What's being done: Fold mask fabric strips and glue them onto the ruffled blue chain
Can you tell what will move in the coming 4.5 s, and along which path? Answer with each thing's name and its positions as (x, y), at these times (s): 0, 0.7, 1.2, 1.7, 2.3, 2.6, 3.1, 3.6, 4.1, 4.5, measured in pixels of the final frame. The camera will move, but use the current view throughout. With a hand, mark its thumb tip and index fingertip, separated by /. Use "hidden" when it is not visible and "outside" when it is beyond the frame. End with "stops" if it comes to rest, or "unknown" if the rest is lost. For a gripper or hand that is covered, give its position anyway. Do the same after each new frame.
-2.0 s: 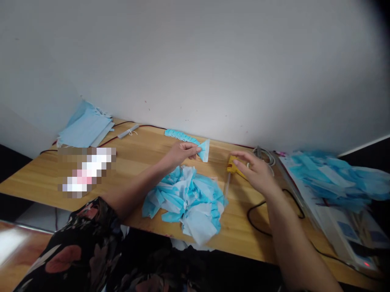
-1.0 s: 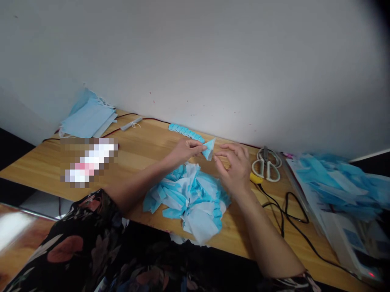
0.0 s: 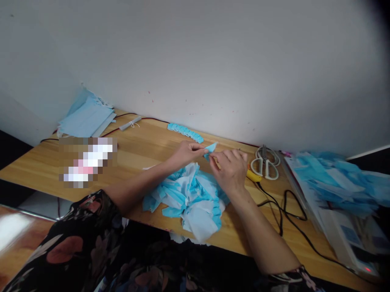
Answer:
small folded blue mask fabric piece: (210, 150) (211, 150) (213, 154) (212, 154) (213, 158) (212, 162) (211, 151) (209, 146) (211, 150) (212, 153)
left hand: (209, 151)/(207, 155) (209, 150)/(207, 157) (209, 156)/(207, 161) (209, 154)/(206, 157) (211, 159)/(207, 163) (211, 161)/(207, 164) (209, 152)/(204, 155) (208, 146)/(201, 152) (207, 150)/(204, 154) (209, 155)/(208, 157)
right hand: (212, 156)/(211, 159) (226, 149)/(228, 140) (211, 157)/(215, 139) (223, 149)/(220, 137) (213, 156)/(213, 141) (216, 153)/(215, 142) (216, 151)/(214, 140) (218, 154)/(213, 147) (219, 153)/(220, 138) (214, 155)/(214, 149)

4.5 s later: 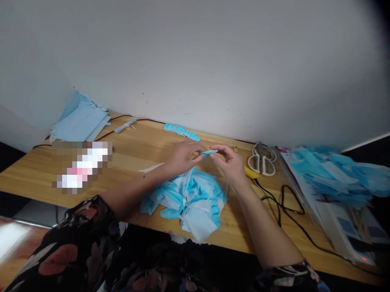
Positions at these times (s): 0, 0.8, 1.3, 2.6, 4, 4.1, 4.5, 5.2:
yellow hot glue gun: (250, 171) (250, 171) (250, 171) (250, 171) (250, 171) (250, 171) (235, 160) (245, 158)
right hand: (210, 154)/(210, 148) (215, 155)/(207, 153) (214, 154)/(206, 151) (207, 157)/(204, 155) (216, 150)/(216, 142) (227, 148)/(226, 137) (246, 171)/(236, 153) (244, 161)/(237, 167)

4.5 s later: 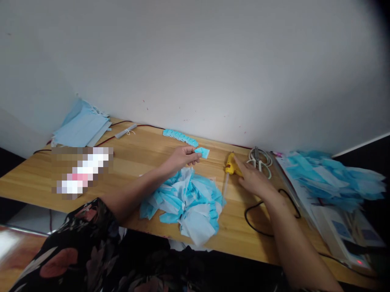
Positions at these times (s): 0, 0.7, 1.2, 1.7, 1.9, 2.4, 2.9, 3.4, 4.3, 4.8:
small folded blue mask fabric piece: (203, 152) (204, 156) (205, 157) (206, 157) (205, 156) (199, 147) (205, 151) (206, 153) (208, 158) (207, 163)
yellow hot glue gun: (232, 165) (240, 162) (234, 165) (234, 165) (235, 165) (233, 166) (247, 177) stops
left hand: (203, 155)/(197, 160) (205, 158)/(199, 162) (205, 161)/(200, 163) (206, 160)/(201, 163) (206, 159)/(201, 163) (199, 149)/(195, 155) (206, 154)/(198, 157) (207, 157)/(200, 159) (209, 163)/(201, 164) (205, 165)/(200, 166)
right hand: (243, 175)/(233, 157) (240, 166)/(233, 171) (234, 169)/(226, 176) (234, 169)/(230, 179) (234, 168)/(230, 178) (228, 172)/(229, 155) (234, 169)/(235, 150) (208, 160)/(209, 142) (211, 161)/(210, 146) (214, 163)/(211, 147)

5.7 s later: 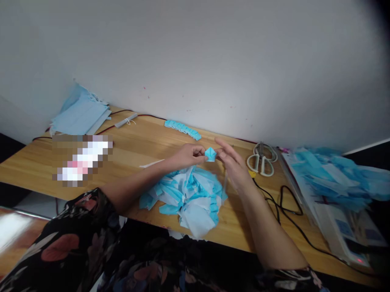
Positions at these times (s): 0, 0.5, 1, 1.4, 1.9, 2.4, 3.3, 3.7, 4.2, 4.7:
small folded blue mask fabric piece: (210, 154) (213, 154) (213, 154) (213, 154) (213, 154) (215, 145) (208, 146) stops
yellow hot glue gun: (252, 173) (252, 173) (252, 173) (252, 173) (252, 173) (252, 173) (234, 159) (247, 152) (227, 133) (219, 135)
left hand: (208, 159)/(203, 160) (209, 156)/(205, 159) (207, 159)/(204, 161) (208, 159)/(204, 160) (208, 158)/(204, 160) (191, 136)/(193, 135) (192, 138)/(196, 137) (191, 138)/(196, 135) (192, 140)/(195, 138) (192, 139)/(194, 139)
right hand: (218, 153)/(214, 140) (217, 152)/(215, 142) (212, 154)/(212, 141) (219, 150)/(214, 140) (216, 154)/(212, 143) (216, 145)/(215, 137) (242, 170)/(235, 155) (243, 158)/(243, 149) (222, 136)/(219, 143) (216, 137)/(216, 148)

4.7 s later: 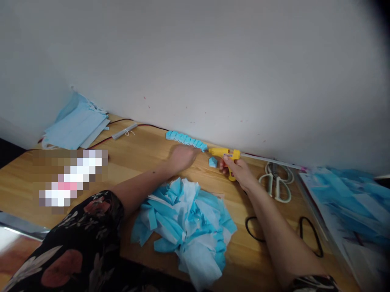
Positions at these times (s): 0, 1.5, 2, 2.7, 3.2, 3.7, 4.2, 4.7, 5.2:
small folded blue mask fabric piece: (213, 162) (213, 162) (213, 162) (212, 159) (206, 150) (206, 149) (207, 150) (206, 149) (204, 149)
yellow hot glue gun: (227, 156) (228, 158) (247, 180) (248, 173) stops
right hand: (222, 155)/(222, 166) (224, 162)/(228, 146) (243, 166)/(236, 162) (214, 154)/(214, 156) (213, 148)/(211, 150) (213, 147)/(211, 150) (211, 147)/(210, 151) (214, 145)/(209, 140) (209, 148)/(204, 140)

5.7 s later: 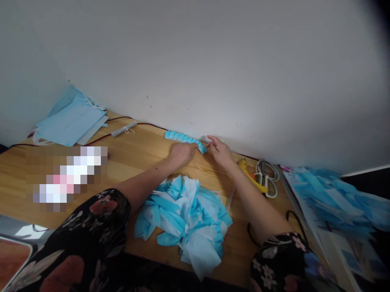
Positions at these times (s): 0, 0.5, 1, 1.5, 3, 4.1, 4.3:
ruffled blue fabric chain: (185, 138) (184, 138) (183, 138) (182, 137) (180, 136) (176, 137) (176, 137)
right hand: (212, 146)/(206, 137) (212, 146)/(207, 135) (209, 148)/(202, 139) (207, 151)/(199, 143) (199, 148)/(198, 137) (218, 184)/(219, 189) (211, 178)/(207, 183)

